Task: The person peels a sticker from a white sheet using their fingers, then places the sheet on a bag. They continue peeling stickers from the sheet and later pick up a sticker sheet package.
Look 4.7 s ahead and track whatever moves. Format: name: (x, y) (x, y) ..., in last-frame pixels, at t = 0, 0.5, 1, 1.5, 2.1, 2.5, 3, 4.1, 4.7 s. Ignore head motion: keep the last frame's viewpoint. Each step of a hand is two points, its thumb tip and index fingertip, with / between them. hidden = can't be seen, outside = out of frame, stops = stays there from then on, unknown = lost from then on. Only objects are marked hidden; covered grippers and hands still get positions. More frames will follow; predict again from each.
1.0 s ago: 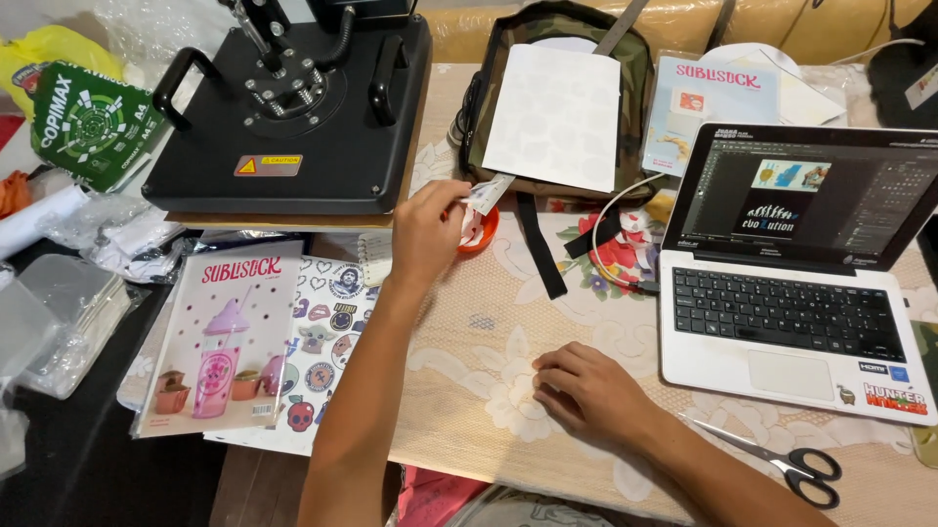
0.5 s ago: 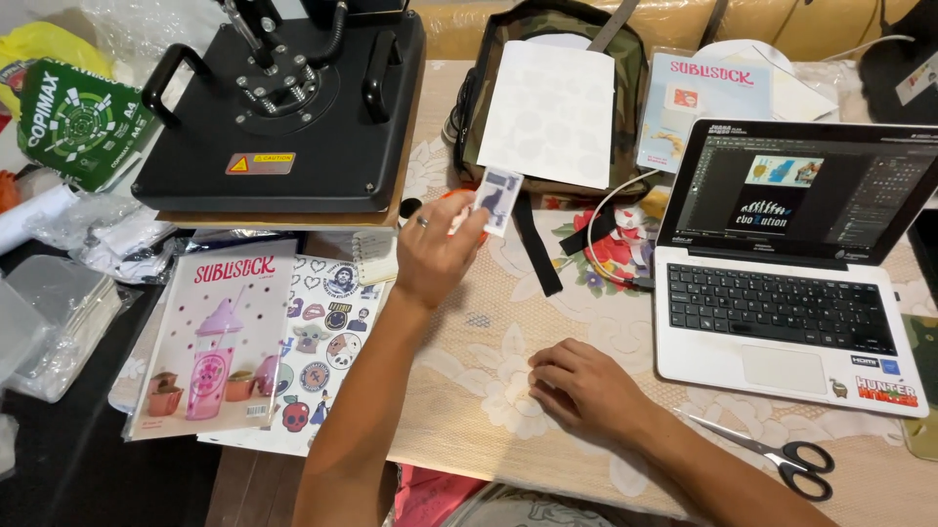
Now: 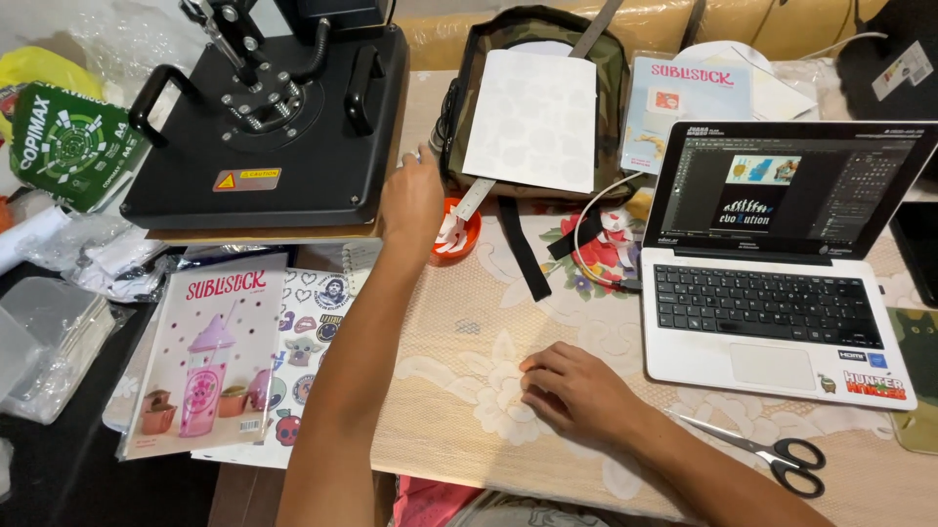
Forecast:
small cut-out sticker: (441, 189) (414, 175) (414, 175) (414, 175) (414, 175) (414, 175) (414, 175) hidden hidden
colorful cartoon sticker sheet: (303, 348) (303, 348) (303, 348) (298, 366) (303, 350) (326, 411) (427, 405) (491, 221) (530, 209)
left hand: (418, 175)/(420, 145) (283, 324)/(269, 302) (266, 481)/(265, 403) (342, 491)/(320, 413) (310, 409)/(309, 420) (393, 458)/(392, 460) (379, 393)/(342, 378) (425, 260)/(429, 248) (347, 262)/(352, 263)
right hand: (523, 399)/(526, 396) (523, 402)/(525, 395) (519, 404)/(517, 389) (520, 405)/(517, 387) (519, 405)/(516, 389) (510, 414)/(505, 397) (474, 403)/(482, 363) (562, 227)/(577, 219) (608, 219)/(613, 210)

